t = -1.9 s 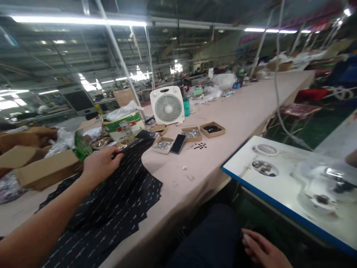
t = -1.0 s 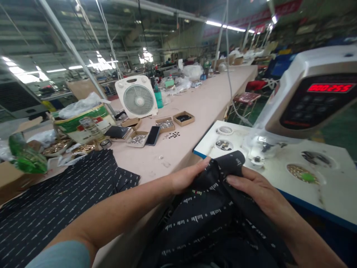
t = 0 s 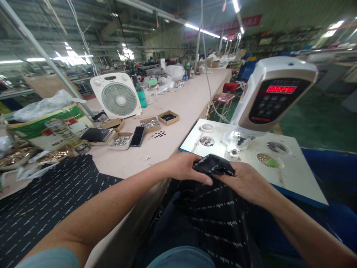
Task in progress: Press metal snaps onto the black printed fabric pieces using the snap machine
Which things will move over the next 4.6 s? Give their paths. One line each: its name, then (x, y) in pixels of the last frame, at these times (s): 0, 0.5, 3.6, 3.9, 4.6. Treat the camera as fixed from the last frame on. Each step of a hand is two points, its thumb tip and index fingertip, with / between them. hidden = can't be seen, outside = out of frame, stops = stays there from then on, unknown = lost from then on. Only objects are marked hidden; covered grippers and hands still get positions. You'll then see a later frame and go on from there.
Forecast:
black printed fabric piece: (219, 205) (221, 208) hidden (213, 194) (222, 238)
small black snap cap: hidden hidden (160, 134) (173, 146) (220, 214)
left hand: (214, 182)/(202, 172) (210, 187)/(213, 182) unknown
right hand: (211, 171)/(213, 178) (212, 172)/(219, 179) (161, 135)/(160, 137) (173, 146)/(175, 147) (222, 214)/(223, 208)

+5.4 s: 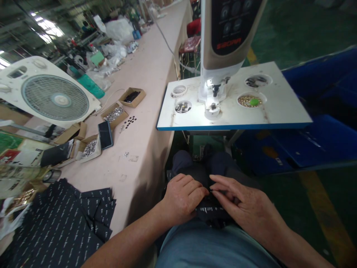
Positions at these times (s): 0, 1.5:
left hand: (201, 198)/(206, 194) (212, 211)/(207, 200)

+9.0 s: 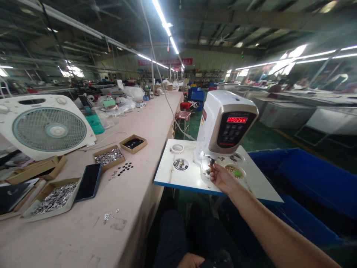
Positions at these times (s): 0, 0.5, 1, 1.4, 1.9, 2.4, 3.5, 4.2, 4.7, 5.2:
black printed fabric piece: hidden hidden outside outside (227, 252) (215, 207) (215, 195) stops
right hand: (211, 164)/(211, 166) outside/(208, 262) outside (222, 240)/(232, 258) (220, 198)/(214, 216) (215, 180)/(213, 184) (211, 167)/(214, 172) (213, 167)/(213, 170) stops

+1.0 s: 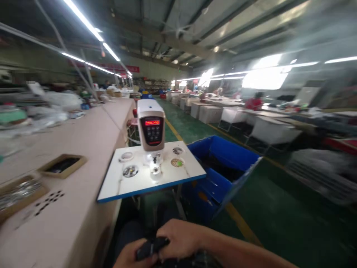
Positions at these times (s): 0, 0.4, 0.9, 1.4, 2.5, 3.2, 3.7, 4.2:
black printed fabric piece: (162, 255) (157, 257) (160, 226) (157, 196) (159, 186) stops
left hand: (164, 245)/(156, 251) (159, 230)/(155, 233) (157, 202)/(157, 204) (156, 176)/(154, 178) (154, 167)/(153, 168) (151, 165)/(149, 170) stops
right hand: (161, 265)/(167, 258) (154, 218)/(165, 228) (155, 187)/(154, 204) (155, 173)/(155, 178) (154, 164)/(158, 168) (157, 163)/(158, 166) stops

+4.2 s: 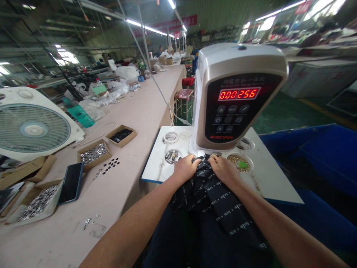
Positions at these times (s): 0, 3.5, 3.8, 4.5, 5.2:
left hand: (200, 160)/(197, 163) outside unknown

